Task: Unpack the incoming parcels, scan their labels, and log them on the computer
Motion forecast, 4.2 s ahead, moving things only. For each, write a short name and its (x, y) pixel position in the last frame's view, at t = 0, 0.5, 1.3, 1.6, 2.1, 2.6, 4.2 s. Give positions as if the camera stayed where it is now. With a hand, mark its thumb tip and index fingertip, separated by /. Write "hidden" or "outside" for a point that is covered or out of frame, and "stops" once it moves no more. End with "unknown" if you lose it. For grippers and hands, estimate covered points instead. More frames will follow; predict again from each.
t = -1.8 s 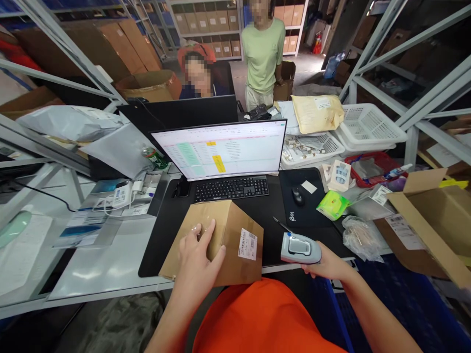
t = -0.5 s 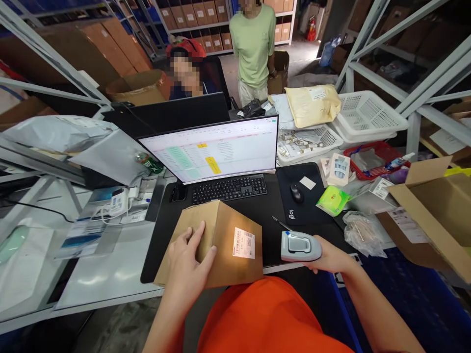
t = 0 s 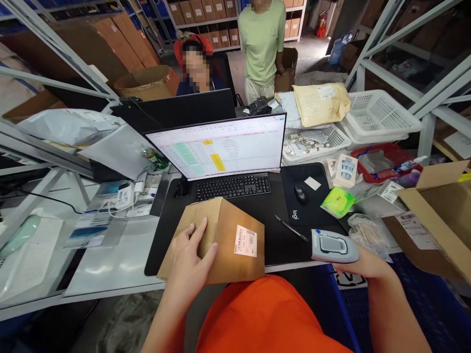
brown cardboard parcel with shipping label: (216, 241) (220, 241) (217, 243) (211, 245) (202, 250) (186, 258) (188, 245)
grey handheld barcode scanner: (332, 247) (292, 239) (292, 232) (323, 224) (322, 225) stops
black utility knife: (291, 228) (291, 228) (291, 228) (291, 228) (291, 228) (291, 228) (263, 215)
left hand: (212, 240)/(204, 221) (212, 240)/(204, 220) (201, 242)/(193, 224) (185, 246)/(179, 228) (157, 251)/(157, 240) (130, 244)/(151, 244) (224, 258)/(213, 242)
right hand: (331, 269)/(319, 256) (293, 260)/(280, 240) (289, 246)/(288, 242) (317, 230)/(319, 229) unknown

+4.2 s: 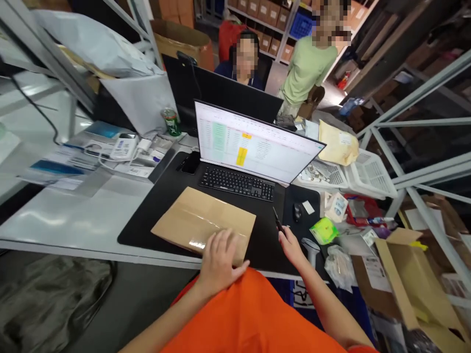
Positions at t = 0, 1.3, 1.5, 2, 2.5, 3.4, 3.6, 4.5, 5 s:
brown cardboard parcel with shipping label: (206, 226) (208, 229) (207, 230) (204, 231) (203, 232) (208, 232) stops
black utility knife: (278, 222) (267, 252) (268, 250) (267, 255) (264, 256) (257, 220) (224, 222) (167, 219) (215, 231)
left hand: (238, 250)/(233, 231) (241, 258)/(232, 249) (239, 260)/(230, 259) (236, 263)/(228, 265) (236, 264)/(226, 265) (180, 229)/(159, 221) (172, 221)/(164, 218) (173, 222)/(161, 219) (180, 222)/(162, 212)
right hand: (280, 232)/(276, 229) (270, 248)/(259, 242) (271, 246)/(260, 240) (269, 250)/(258, 244) (268, 251)/(257, 245) (266, 225)/(258, 218) (237, 226)/(225, 218) (197, 215)/(195, 218) (237, 229)/(231, 232)

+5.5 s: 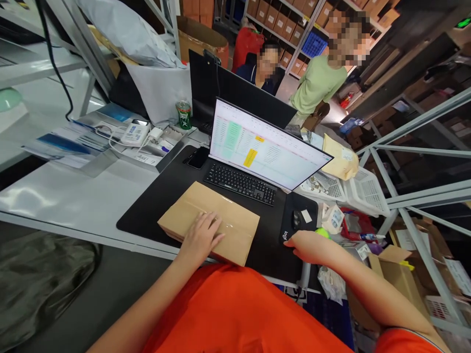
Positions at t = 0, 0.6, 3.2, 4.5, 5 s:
brown cardboard parcel with shipping label: (210, 224) (211, 223) (180, 252) (188, 257) (185, 254)
black utility knife: (288, 241) (265, 216) (249, 248) (263, 243) (265, 241)
left hand: (222, 232)/(221, 220) (243, 258)/(241, 230) (201, 227)/(182, 226) (192, 281)/(208, 252) (204, 272)/(205, 253)
right hand: (296, 247)/(283, 246) (245, 226)/(259, 206) (235, 259)/(233, 254) (259, 248)/(256, 253) (262, 246)/(264, 252)

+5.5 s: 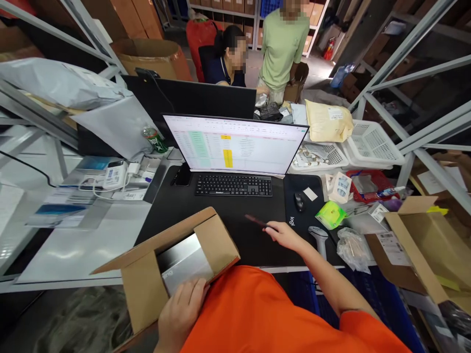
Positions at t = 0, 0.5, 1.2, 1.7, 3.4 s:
brown cardboard parcel with shipping label: (179, 270) (180, 265) (186, 266) (194, 267) (198, 267)
black utility knife: (259, 223) (282, 195) stops
left hand: (203, 285)/(203, 280) (200, 291)/(205, 293) (200, 297)/(206, 307) (216, 301)/(219, 304) (102, 333)/(102, 308)
right hand: (265, 230)/(265, 234) (279, 202)/(280, 199) (217, 256)/(207, 217) (233, 232)/(229, 231) unknown

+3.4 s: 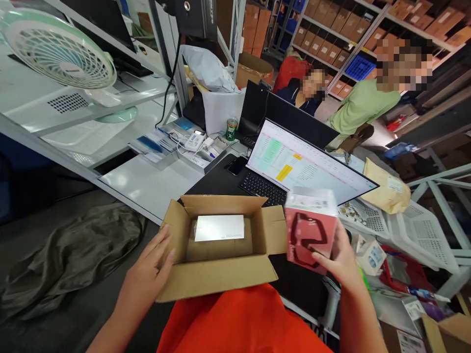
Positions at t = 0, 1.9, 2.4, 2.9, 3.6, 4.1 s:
brown cardboard parcel with shipping label: (219, 247) hidden hidden (191, 183) stops
small white and red product box: hidden (313, 267) (313, 267) (309, 261) (295, 250) (295, 246)
small white and red product box: (219, 227) (301, 219) (260, 230) (269, 237) (270, 238) (242, 227)

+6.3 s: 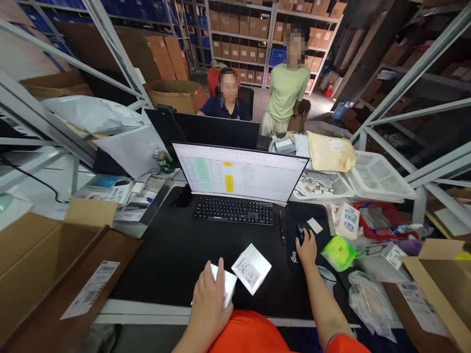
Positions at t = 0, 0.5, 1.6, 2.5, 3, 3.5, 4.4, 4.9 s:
grey handheld barcode scanner: (327, 278) (327, 278) (328, 277) (283, 288) (260, 318) (265, 319) (323, 279) (324, 281)
small white and red product box: (223, 284) (226, 292) (228, 288) (225, 297) (221, 296) (219, 300) (222, 295) (221, 291)
left hand: (221, 297)/(221, 261) (214, 316)/(237, 270) (237, 303)/(226, 263) (225, 312)/(211, 273) (226, 311)/(201, 274) (223, 312)/(206, 283) (233, 309)/(224, 271) (243, 294)/(237, 259)
right hand: (298, 238)/(303, 230) (299, 237)/(301, 229) (317, 264)/(336, 260) (282, 325)/(275, 311) outside outside (320, 292)/(320, 291) (323, 294)/(327, 290)

